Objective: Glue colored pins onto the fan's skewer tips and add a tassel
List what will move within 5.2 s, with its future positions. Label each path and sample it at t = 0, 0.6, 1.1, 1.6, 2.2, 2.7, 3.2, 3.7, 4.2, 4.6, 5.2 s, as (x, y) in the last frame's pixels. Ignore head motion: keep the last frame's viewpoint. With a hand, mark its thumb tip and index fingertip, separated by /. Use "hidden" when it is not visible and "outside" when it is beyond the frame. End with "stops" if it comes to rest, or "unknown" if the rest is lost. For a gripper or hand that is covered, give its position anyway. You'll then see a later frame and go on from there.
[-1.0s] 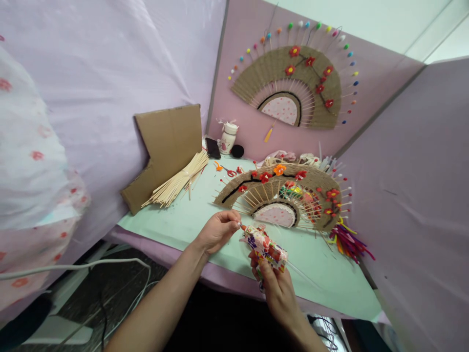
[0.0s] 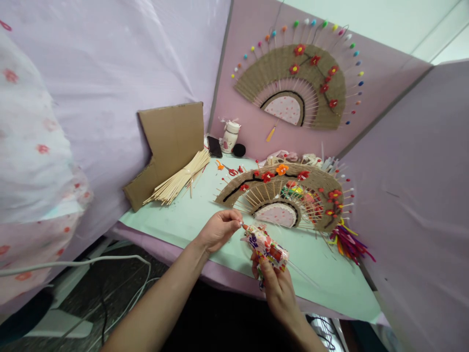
floral patterned glue gun: (267, 247) (266, 248) (266, 248) (265, 248) (264, 248) (308, 258) (322, 259) (333, 260) (358, 269) stops
small pale bead: (240, 223) (241, 223) (241, 223) (240, 224) (239, 223) (232, 212) (214, 184) stops
left hand: (244, 225)/(237, 224) (243, 225)/(238, 225) (244, 226)/(238, 225) (243, 225)/(238, 225) (243, 224)/(237, 224) (235, 213)/(228, 213) (219, 184)/(213, 184) stops
right hand: (263, 258)/(250, 260) (263, 258)/(250, 261) (263, 258)/(251, 261) (262, 258)/(250, 261) (261, 258)/(250, 260) (297, 262)/(292, 252) (323, 266)/(324, 257) (316, 261)/(326, 244) (299, 258)/(304, 240) (299, 227)/(297, 217) (296, 196)/(290, 194)

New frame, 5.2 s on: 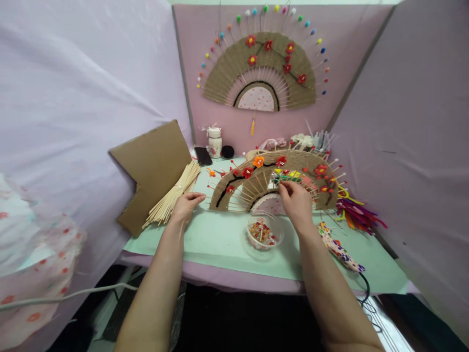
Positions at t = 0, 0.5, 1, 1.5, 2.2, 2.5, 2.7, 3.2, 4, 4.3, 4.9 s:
right hand: (281, 185)/(278, 184) (280, 186)/(276, 184) (273, 194)/(276, 185) stops

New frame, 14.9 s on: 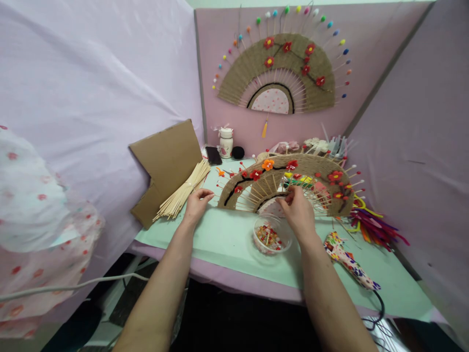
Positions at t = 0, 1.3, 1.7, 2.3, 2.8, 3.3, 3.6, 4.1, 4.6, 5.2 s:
floral patterned glue gun: (344, 258) (344, 258) (344, 258) (344, 258) (346, 251) (345, 251) (352, 248) (329, 251) (271, 248) (269, 249)
small red bead: hidden hidden hidden hidden (260, 216) (245, 214) (242, 212) (243, 214) (242, 222) (243, 225)
left hand: (215, 194)/(213, 195) (224, 197)/(223, 194) unknown
right hand: (280, 198)/(286, 189) (308, 214)/(313, 207) (355, 240)/(357, 239) (363, 247)/(365, 246) (344, 264)/(349, 251) (346, 267)/(347, 249) (356, 257)/(354, 245) (322, 264)/(314, 270) (274, 257)/(273, 272) (272, 257)/(267, 272)

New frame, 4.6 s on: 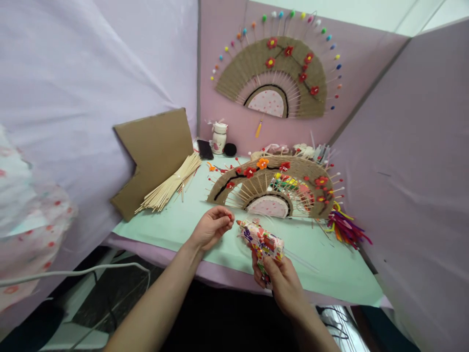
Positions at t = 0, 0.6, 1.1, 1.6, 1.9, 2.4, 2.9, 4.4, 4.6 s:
floral patterned glue gun: (262, 243) (259, 244) (259, 245) (258, 245) (258, 244) (257, 244) (258, 244) (314, 243) (312, 245)
small red bead: (232, 218) (234, 221) (234, 221) (234, 224) (234, 224) (234, 224) (233, 224) (195, 197) (196, 191)
left hand: (232, 219)/(227, 215) (235, 220)/(232, 220) (235, 221)/(231, 220) (234, 221)/(231, 221) (235, 222)/(231, 221) (234, 223)/(231, 222) (234, 223)/(231, 222) (197, 194)/(193, 194) (198, 190)/(195, 191)
right hand: (263, 252)/(259, 267) (260, 253)/(254, 267) (260, 253)/(251, 264) (260, 253)/(244, 257) (260, 253)/(244, 258) (259, 253)/(244, 259) (258, 253)/(244, 260) (311, 246)/(313, 242) (310, 252)/(313, 245)

